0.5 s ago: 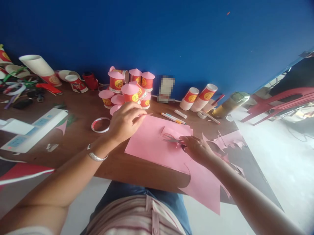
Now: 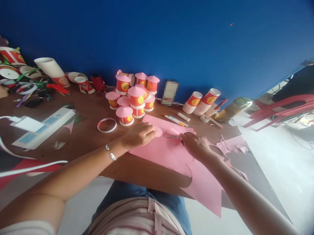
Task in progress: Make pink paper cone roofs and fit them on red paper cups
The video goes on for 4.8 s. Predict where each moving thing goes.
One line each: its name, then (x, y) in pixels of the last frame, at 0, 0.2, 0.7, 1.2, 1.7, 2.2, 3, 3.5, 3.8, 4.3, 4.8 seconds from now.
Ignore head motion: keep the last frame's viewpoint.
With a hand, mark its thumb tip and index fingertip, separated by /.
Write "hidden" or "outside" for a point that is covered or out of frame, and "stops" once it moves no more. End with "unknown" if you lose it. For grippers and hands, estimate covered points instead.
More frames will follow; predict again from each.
black-handled scissors: (177, 137) (184, 134) (181, 136) (187, 136) (183, 135) (183, 135) (190, 135) (197, 127) (190, 128) (182, 125) (182, 131)
pink paper circle: (156, 131) (154, 133) (155, 137) (155, 135) (155, 135) (155, 135) (157, 134) (166, 124) (174, 128) (171, 128) (165, 120)
left hand: (154, 131)/(156, 134) (154, 131)/(155, 134) (159, 146)/(159, 136) (153, 143)/(158, 131) (154, 130)/(158, 128) (152, 141)/(154, 130) (152, 140)/(152, 132) (167, 125)/(164, 126) (175, 129)/(166, 132) (172, 128)/(168, 130) (165, 120)/(159, 124)
right hand: (187, 140)/(183, 139) (194, 135)/(187, 133) (189, 138)/(183, 134) (195, 137)/(189, 135) (184, 125)/(181, 125) (183, 133)/(181, 133) (198, 137)/(192, 133) (191, 132)/(192, 128) (182, 134)/(183, 131) (175, 130)/(178, 129) (181, 136)/(178, 131)

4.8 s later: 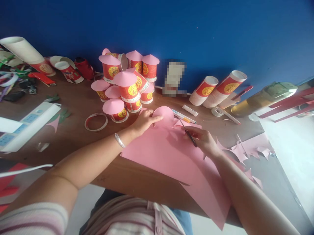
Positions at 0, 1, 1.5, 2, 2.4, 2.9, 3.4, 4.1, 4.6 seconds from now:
black-handled scissors: (186, 131) (182, 136) (182, 136) (182, 136) (182, 136) (182, 136) (182, 136) (182, 136) (189, 133)
left hand: (165, 117)/(157, 122) (166, 121)/(162, 124) (166, 121)/(164, 124) (166, 121)/(164, 123) (166, 122)/(167, 122) (166, 122)/(167, 121) (166, 121)/(167, 121) (166, 121)/(167, 120) (164, 117)/(160, 121)
right hand: (184, 137)/(181, 129) (185, 142)/(177, 133) (184, 141)/(178, 134) (184, 141)/(178, 135) (185, 142)/(177, 135) (185, 141)/(178, 135) (186, 142)/(177, 135) (185, 141)/(177, 135) (194, 137)/(191, 134)

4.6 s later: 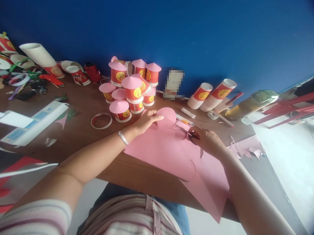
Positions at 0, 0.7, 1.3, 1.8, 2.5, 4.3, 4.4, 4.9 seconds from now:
black-handled scissors: (187, 133) (187, 141) (192, 139) stops
pink paper circle: (166, 117) (164, 144) (166, 142) (161, 141) (163, 138) stops
white glue stick: (188, 113) (188, 113) (188, 113) (188, 113) (187, 110) (171, 120) (174, 121) (171, 118)
left hand: (165, 117)/(161, 121) (157, 137)/(157, 126) (163, 144)/(163, 141) (161, 129)/(162, 133) (168, 121)/(168, 121) (173, 123)/(170, 120) (173, 123)/(172, 117) (172, 122)/(170, 119)
right hand: (192, 137)/(189, 134) (197, 141)/(190, 139) (170, 146)/(167, 141) (158, 145)/(152, 143) (186, 112)/(184, 109) (167, 126)/(170, 124) unknown

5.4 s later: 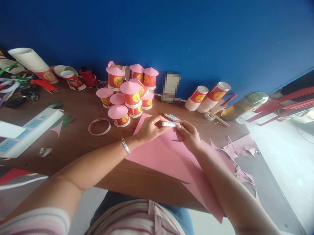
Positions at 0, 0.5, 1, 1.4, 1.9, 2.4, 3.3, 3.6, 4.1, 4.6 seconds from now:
pink paper circle: (165, 142) (165, 142) (165, 142) (165, 142) (165, 142) (162, 137) (158, 141) stops
white glue stick: (170, 124) (170, 128) (182, 124) (176, 138) (186, 129) (177, 134) (164, 137) (162, 137) (163, 136) (166, 134)
left hand: (170, 127)/(168, 126) (172, 129)/(168, 128) (167, 132)/(167, 127) (160, 143)/(163, 139) (161, 142)/(160, 140) (157, 138)/(158, 130) (154, 142)/(154, 144) stops
right hand: (178, 123)/(174, 125) (178, 123)/(178, 136) (184, 121)/(185, 124) (175, 135)/(177, 138) (190, 124)/(191, 132) (182, 127)/(180, 132) (164, 139)/(163, 137) (162, 139)/(163, 138) (163, 138)/(165, 139) (166, 136)/(167, 137)

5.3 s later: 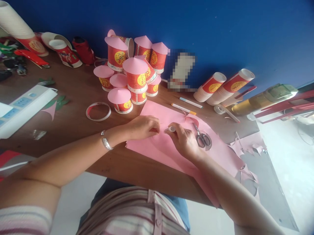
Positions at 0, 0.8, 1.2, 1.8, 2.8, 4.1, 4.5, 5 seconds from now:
pink paper circle: (164, 133) (164, 133) (166, 131) (177, 132) stops
white glue stick: (171, 130) (174, 127) (197, 116) (195, 123) (190, 113) (185, 121) (185, 124) (183, 116)
left hand: (157, 131)/(157, 135) (157, 132)/(157, 135) (156, 132)/(156, 135) (189, 127)/(195, 116) (186, 116)/(183, 117) (179, 123)/(181, 118) (179, 125)/(179, 122) (169, 117)/(170, 114)
right hand: (168, 130)/(169, 129) (172, 127)/(173, 127) (196, 114)/(194, 117) (195, 116)/(193, 127) (185, 120)/(184, 123) (182, 123)/(182, 120) (180, 125)/(180, 123) (186, 119)/(185, 117)

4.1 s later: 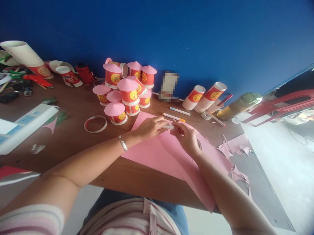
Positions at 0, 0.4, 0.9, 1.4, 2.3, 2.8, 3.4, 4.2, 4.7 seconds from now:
pink paper circle: (164, 137) (164, 137) (164, 137) (161, 135) (162, 128) (165, 124) (167, 129) (166, 130) (164, 134)
left hand: (169, 129)/(171, 126) (169, 132)/(170, 129) (161, 125)/(161, 122) (153, 142)/(154, 134) (163, 127)/(159, 125) (168, 121)/(163, 123) (170, 128)/(166, 129) (169, 129)/(170, 129) unknown
right hand: (171, 129)/(172, 127) (169, 131)/(170, 130) (176, 126)/(175, 124) (174, 128)/(174, 121) (174, 126)/(173, 124) (172, 128)/(173, 129) (172, 128)/(175, 132) (172, 129)/(174, 125) (167, 132)/(171, 124)

